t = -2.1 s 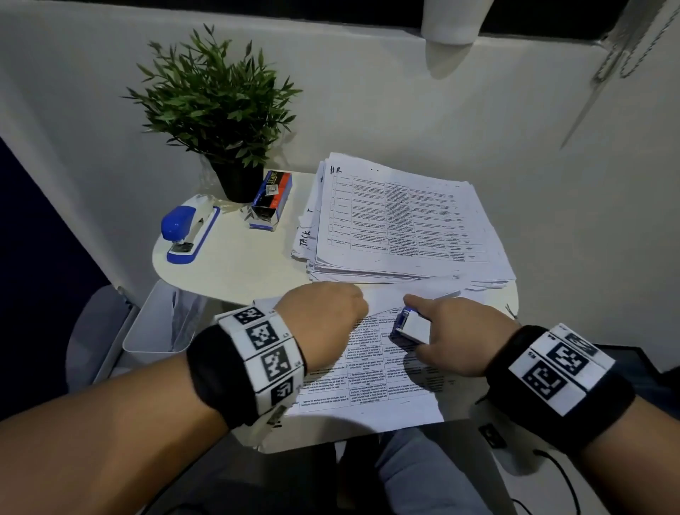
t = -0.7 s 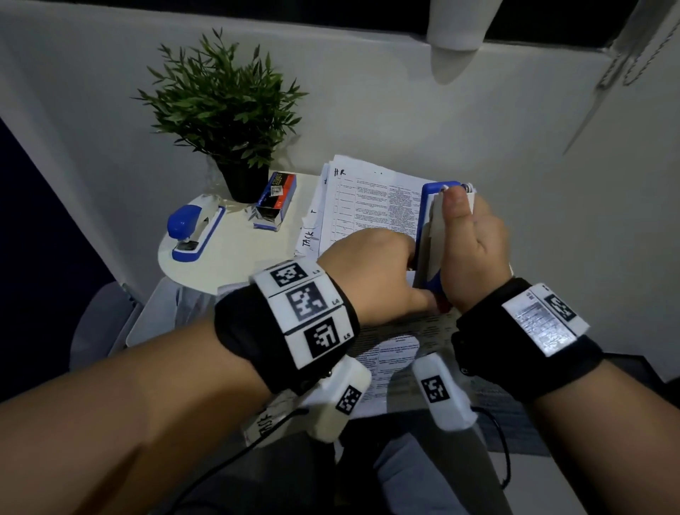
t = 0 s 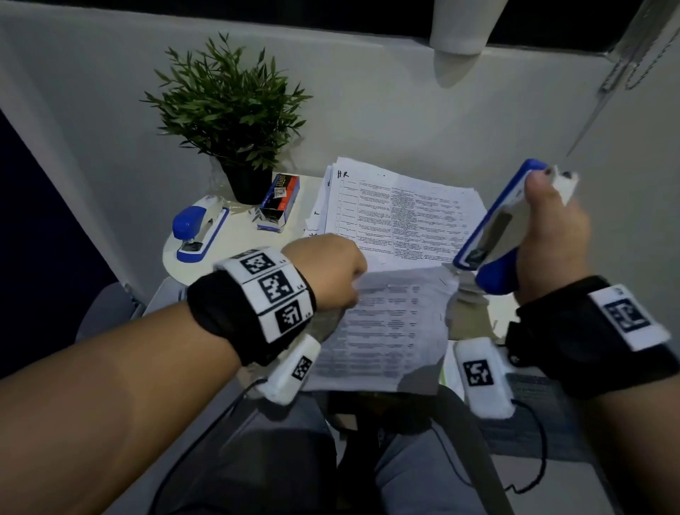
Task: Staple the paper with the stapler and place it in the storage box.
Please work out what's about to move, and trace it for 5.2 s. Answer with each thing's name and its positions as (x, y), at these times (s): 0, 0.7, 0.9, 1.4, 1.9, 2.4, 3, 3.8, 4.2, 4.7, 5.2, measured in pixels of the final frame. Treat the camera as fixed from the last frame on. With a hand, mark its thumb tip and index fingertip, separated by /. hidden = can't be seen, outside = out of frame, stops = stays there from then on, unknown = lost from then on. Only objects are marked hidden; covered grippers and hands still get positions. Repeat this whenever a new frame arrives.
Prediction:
blue and white stapler: (508, 225) (408, 341) (407, 343) (413, 346) (442, 376) (436, 361) (433, 243) (196, 302) (199, 306) (203, 311) (201, 311)
printed paper marked Task List: (374, 329) (370, 326) (370, 329) (371, 327) (374, 328) (361, 328) (293, 285) (44, 302) (120, 267) (156, 273) (182, 290)
left hand: (361, 289)/(342, 281) (371, 283)/(382, 289) (358, 317)/(374, 315) (353, 298)/(417, 285) (353, 303)/(398, 294) (302, 305)/(311, 266) (192, 238)/(223, 233) outside (80, 322)/(88, 318) (152, 324)/(145, 319) (171, 349)/(157, 340)
right hand: (527, 171)/(512, 185) (393, 350)/(408, 321) (390, 347)/(407, 321) (401, 358)/(410, 327) (443, 393)/(414, 342) (438, 377)/(412, 314) (399, 230)/(402, 213) (169, 319)/(195, 284) (170, 320)/(205, 297) (176, 323)/(207, 307) (171, 314)/(204, 300)

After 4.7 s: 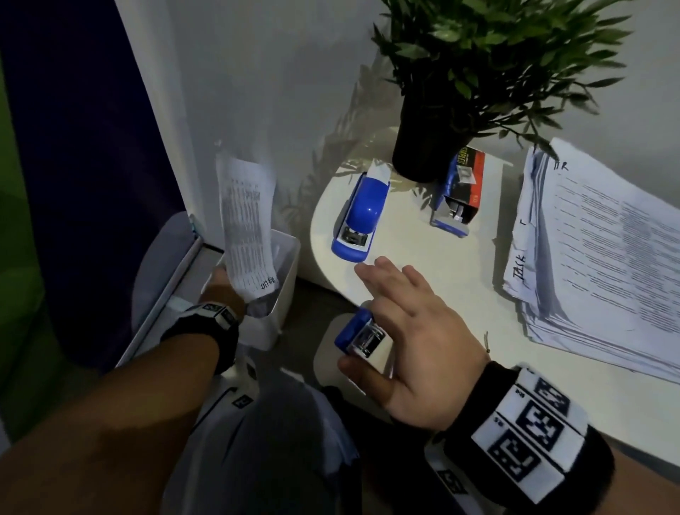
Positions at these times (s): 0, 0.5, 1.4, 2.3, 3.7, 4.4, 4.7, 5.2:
blue and white stapler: (364, 339) (369, 344) (372, 345) (372, 349) outside outside outside outside
printed paper marked Task List: (248, 225) (266, 248) (252, 231) (262, 264) hidden hidden hidden hidden
printed paper marked HR with table: (622, 250) (622, 250) (622, 250) (622, 250) (622, 250) (668, 275) (650, 278) outside
left hand: (237, 287)/(228, 276) (249, 315)/(231, 299) (232, 254)/(222, 256) (252, 270)/(255, 263) (565, 274)/(546, 276) (614, 248)/(596, 254) (616, 257)/(627, 258) outside
right hand: (339, 359)/(359, 326) (340, 349)/(358, 316) (340, 350)/(357, 317) (349, 361)/(360, 311) outside outside outside outside

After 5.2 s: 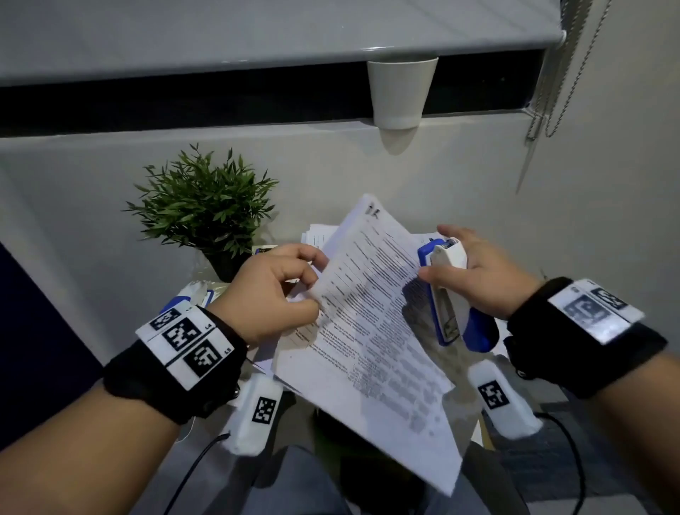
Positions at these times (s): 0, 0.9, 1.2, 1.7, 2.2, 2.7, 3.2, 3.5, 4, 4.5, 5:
blue and white stapler: (450, 296) (475, 210) (415, 250) (438, 251) (425, 267) (408, 273) (450, 267) (399, 348) (393, 381) (417, 335) (423, 368)
printed paper marked HR with table: (367, 340) (398, 386) (394, 400) (391, 388) (378, 384) (377, 396) (383, 403) (382, 434) (368, 438) (378, 430) (383, 457)
left hand: (316, 304)/(318, 300) (330, 305)/(339, 307) (341, 310)/(350, 312) (334, 308)/(344, 311) (373, 311)/(376, 276) (424, 326)/(394, 314) (377, 322)/(372, 318) (378, 324)/(370, 328) (312, 357)/(303, 353) (333, 329)/(327, 326) (336, 350)/(351, 353)
right hand: (416, 273)/(412, 249) (496, 149)/(482, 173) (395, 216)/(408, 224) (421, 218)/(432, 229) (413, 225)/(421, 240) (397, 230)/(401, 248) (455, 233)/(458, 236) (381, 360)/(397, 345) (373, 387)/(388, 359) (399, 350)/(418, 335) (448, 408)/(444, 376)

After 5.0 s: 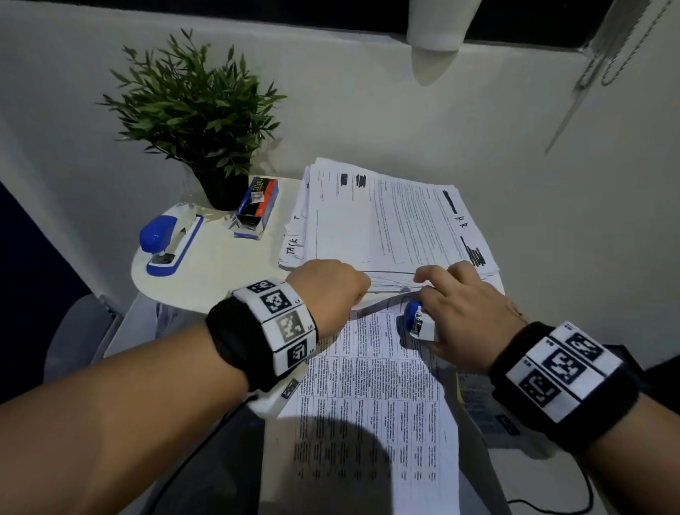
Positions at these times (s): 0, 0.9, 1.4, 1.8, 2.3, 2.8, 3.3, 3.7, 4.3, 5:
blue and white stapler: (420, 321) (436, 359) (444, 248) (428, 271) (411, 266) (408, 262) (431, 259) (426, 273) (368, 366) (386, 373)
printed paper marked HR with table: (363, 398) (366, 402) (368, 397) (367, 399) (368, 399) (370, 403) (371, 392) (357, 358) (345, 385) (352, 392)
left hand: (332, 292)/(348, 297) (333, 313)/(393, 292) (369, 296)/(352, 306) (363, 312)/(344, 306) (366, 307)/(347, 304) (420, 328)/(395, 301) (367, 307)/(377, 281) (349, 259)/(344, 253) (336, 307)/(351, 294) (341, 334)/(356, 316)
right hand: (439, 362)/(441, 330) (427, 374)/(414, 327) (428, 216)/(440, 216) (414, 235)/(422, 242) (398, 222)/(407, 236) (401, 223)/(404, 236) (439, 218)/(439, 225) (399, 285)/(403, 265) (363, 385)/(361, 336) (389, 404)/(394, 363)

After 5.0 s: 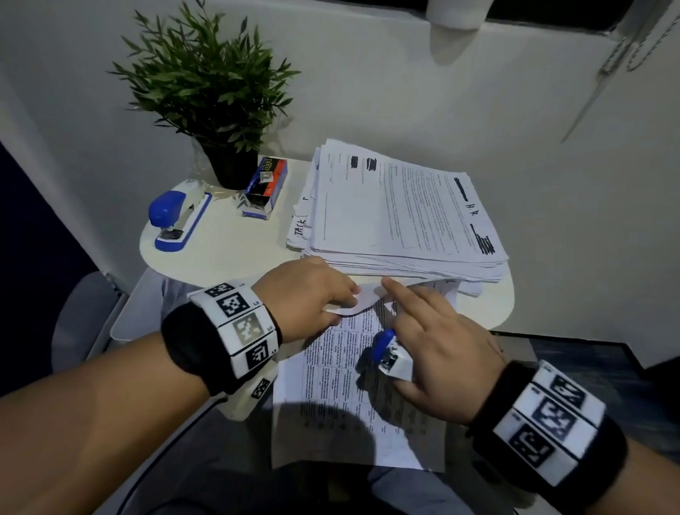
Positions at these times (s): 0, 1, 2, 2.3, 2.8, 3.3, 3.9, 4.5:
blue and white stapler: (391, 355) (390, 354) (464, 224) (416, 201) (412, 218) (415, 216) (376, 319) (390, 310)
printed paper marked HR with table: (356, 372) (349, 369) (370, 356) (366, 349) (359, 362) (362, 358) (359, 317) (365, 387)
left hand: (347, 316)/(362, 298) (318, 317)/(330, 300) (332, 250)/(341, 250) (368, 242)/(357, 248) (417, 303)/(389, 253) (403, 292)/(393, 268) (341, 233)/(336, 214) (290, 295)/(326, 295)
right hand: (394, 384)/(400, 345) (396, 391)/(406, 334) (442, 179)/(462, 189) (409, 135)/(421, 153) (421, 149)/(421, 187) (424, 154)/(426, 188) (372, 334)/(366, 281) (384, 337)/(392, 311)

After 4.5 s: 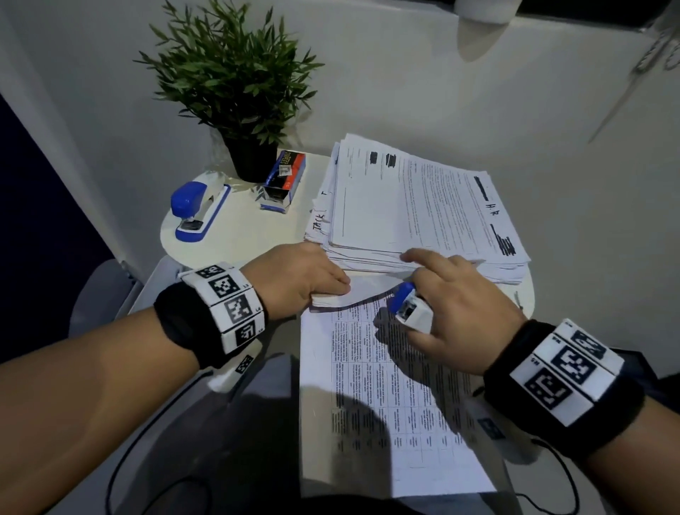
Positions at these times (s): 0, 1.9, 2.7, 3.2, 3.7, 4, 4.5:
blue and white stapler: (410, 308) (220, 310) (231, 319) stops
printed paper marked HR with table: (382, 384) (4, 297) (156, 272) (129, 252) (134, 255) (131, 258) (95, 250)
left hand: (309, 289)/(344, 291) outside (101, 274)/(90, 278) (51, 257)/(52, 257) (89, 282)/(79, 292) (88, 301)/(86, 299) (43, 275)/(44, 256)
right hand: (404, 335)/(411, 309) (193, 333)/(217, 287) (201, 332)/(241, 307) (197, 330)/(238, 308) stops

